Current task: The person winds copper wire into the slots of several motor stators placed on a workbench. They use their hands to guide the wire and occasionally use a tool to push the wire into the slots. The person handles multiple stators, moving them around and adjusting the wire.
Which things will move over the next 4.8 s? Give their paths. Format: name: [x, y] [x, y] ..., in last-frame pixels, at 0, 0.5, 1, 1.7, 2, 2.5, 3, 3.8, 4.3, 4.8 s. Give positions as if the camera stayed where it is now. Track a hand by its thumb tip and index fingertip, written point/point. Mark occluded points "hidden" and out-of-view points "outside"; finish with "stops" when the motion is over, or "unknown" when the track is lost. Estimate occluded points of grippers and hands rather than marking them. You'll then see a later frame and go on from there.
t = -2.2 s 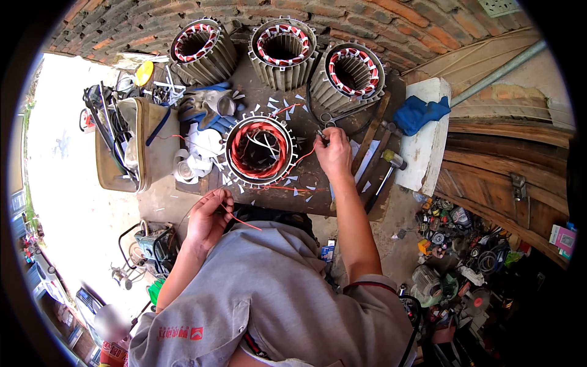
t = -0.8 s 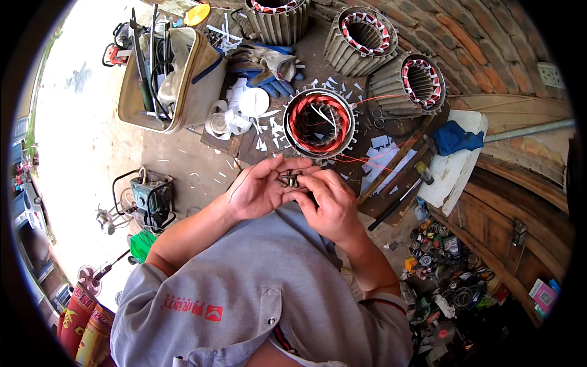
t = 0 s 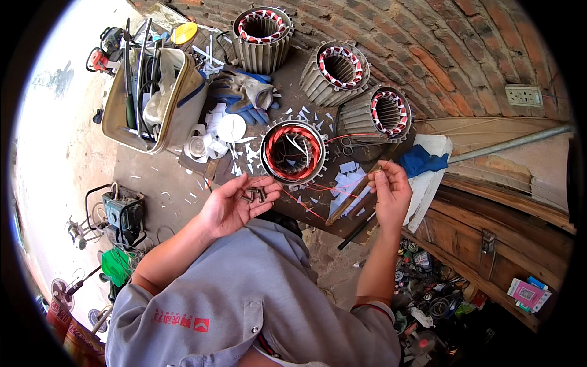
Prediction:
handful of metal bolts: [255, 195] [243, 195] [244, 191] [240, 192] [231, 165] [279, 93] [298, 95] [290, 97] stops
single metal bolt: [377, 171] [342, 88] [338, 85] hidden hidden hidden hidden hidden hidden hidden
single metal bolt: hidden hidden hidden hidden hidden hidden [327, 70] [373, 67] [371, 65] hidden
left hand: [242, 172]/[271, 178] [230, 174]/[258, 179] [232, 171]/[259, 177] [229, 169]/[254, 176] [216, 143]/[246, 147] [257, 68]/[293, 74] [278, 66]/[312, 80] [273, 69]/[303, 82] stops
right hand: [379, 172]/[379, 163] [345, 90]/[347, 84] [344, 91]/[341, 87] [339, 86]/[353, 87] [342, 91]/[354, 92] [323, 78]/[332, 79] [334, 74]/[334, 66] [376, 67]/[376, 64] [376, 66]/[377, 63] [373, 62]/[380, 64]

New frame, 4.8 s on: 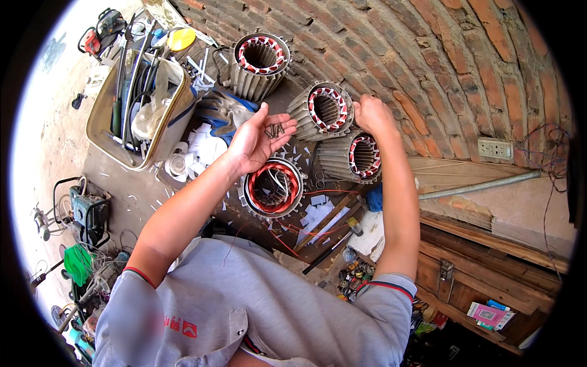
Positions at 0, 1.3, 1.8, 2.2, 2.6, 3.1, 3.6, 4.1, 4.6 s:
single metal bolt: hidden hidden [334, 81] [324, 82] [320, 83] hidden hidden hidden hidden
right hand: [357, 104]/[363, 106] [292, 130]/[289, 122] [332, 82]/[335, 78] [324, 83]/[326, 78] [323, 81]/[328, 78] [320, 74]/[330, 78] [316, 75]/[327, 78] [313, 75]/[328, 78] [369, 129]/[369, 136]

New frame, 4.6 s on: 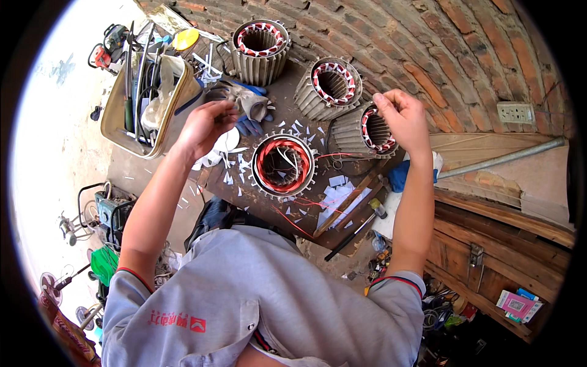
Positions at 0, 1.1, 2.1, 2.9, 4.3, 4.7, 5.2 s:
finned motor stator with black cable: [365, 129] [365, 129] [365, 129] [365, 129] [363, 127] [372, 142] [369, 165]
left hand: [224, 101]/[234, 105] [309, 178]/[311, 174] [211, 227]/[212, 212] [246, 276]/[262, 249] [329, 118]/[349, 143] [341, 130]/[367, 137] [348, 152]/[360, 160]
right hand: [376, 97]/[378, 105] [359, 234]/[356, 237] [166, 317]/[173, 304] [327, 344]/[367, 338] [376, 91]/[359, 100] [383, 113]/[368, 111] [386, 143]/[376, 140]

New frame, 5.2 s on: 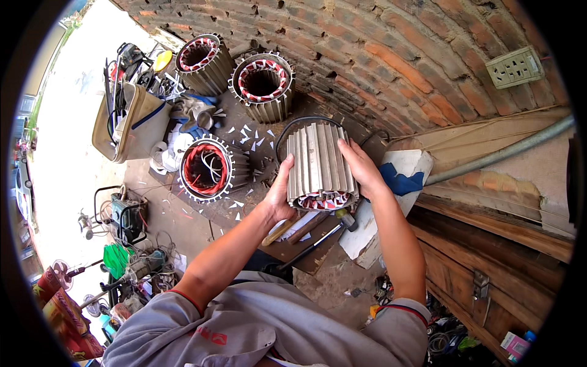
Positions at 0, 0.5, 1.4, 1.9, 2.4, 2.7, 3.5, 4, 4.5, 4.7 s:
finned motor stator with black cable: [321, 168] [342, 180] [328, 151] [331, 145] [324, 142] stops
single metal bolt: hidden hidden hidden hidden hidden hidden hidden [388, 153] [361, 108] hidden
left hand: [290, 153]/[318, 163] [333, 206]/[323, 167] [317, 198]/[294, 130] [322, 182]/[298, 124] [276, 245]/[279, 226] [250, 245]/[254, 231] [275, 186]/[280, 169] [277, 176]/[281, 173] stops
right hand: [343, 140]/[343, 139] [391, 154]/[376, 131] [386, 137]/[357, 127] [394, 133]/[364, 120] [404, 161]/[395, 153] [289, 184]/[294, 170] [289, 176]/[291, 169] [387, 158]/[390, 149] [367, 110]/[362, 106] [365, 114]/[360, 109]

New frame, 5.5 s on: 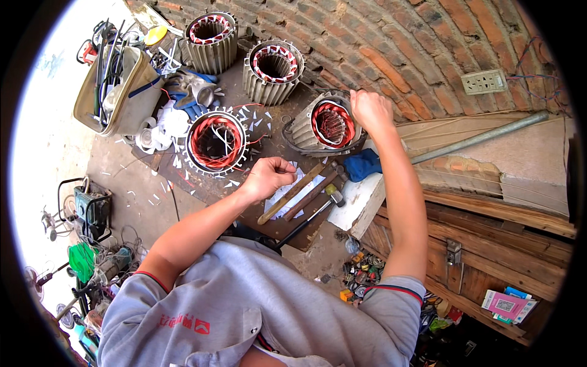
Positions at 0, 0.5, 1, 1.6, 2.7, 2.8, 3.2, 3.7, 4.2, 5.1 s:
single metal bolt: [295, 174] [282, 212] [263, 221] [256, 207] [261, 199] [261, 199] [268, 200] [316, 113] hidden hidden
left hand: [291, 178]/[291, 171] [278, 209]/[283, 204] [257, 219]/[261, 214] [249, 205]/[258, 201] [255, 190]/[261, 190] [255, 190]/[261, 191] [257, 196]/[267, 195] [259, 204]/[260, 201] stops
right hand: [351, 94]/[362, 102] [353, 97]/[361, 103] [312, 119]/[319, 123] [275, 154]/[277, 153] [260, 205]/[266, 198] [260, 205]/[266, 198] [268, 202]/[270, 193] [323, 114]/[322, 105] [316, 113]/[315, 110] [312, 108]/[327, 119]

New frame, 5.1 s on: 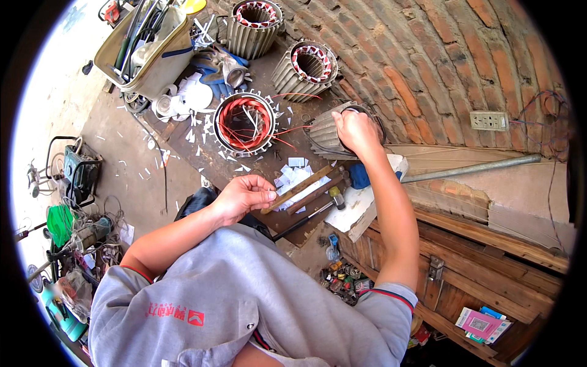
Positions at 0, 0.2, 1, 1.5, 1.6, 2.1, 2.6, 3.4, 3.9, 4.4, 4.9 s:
left hand: [274, 194]/[272, 192] [273, 198]/[272, 195] [274, 199]/[272, 198] [272, 197]/[271, 195] [271, 196]/[270, 195] [269, 195]/[268, 193] [269, 195]/[269, 194] [270, 194]/[269, 194] [269, 196]/[269, 194] [268, 195]/[268, 194] [314, 173]/[315, 173]
right hand: [336, 114]/[346, 127] [340, 114]/[344, 125] [343, 122]/[347, 119] [337, 121]/[337, 116] [337, 121]/[338, 117] [335, 109]/[348, 117] [337, 117]/[342, 114] [339, 116]/[346, 117] [337, 114]/[347, 115] [334, 110]/[346, 117] [317, 182]/[320, 172]

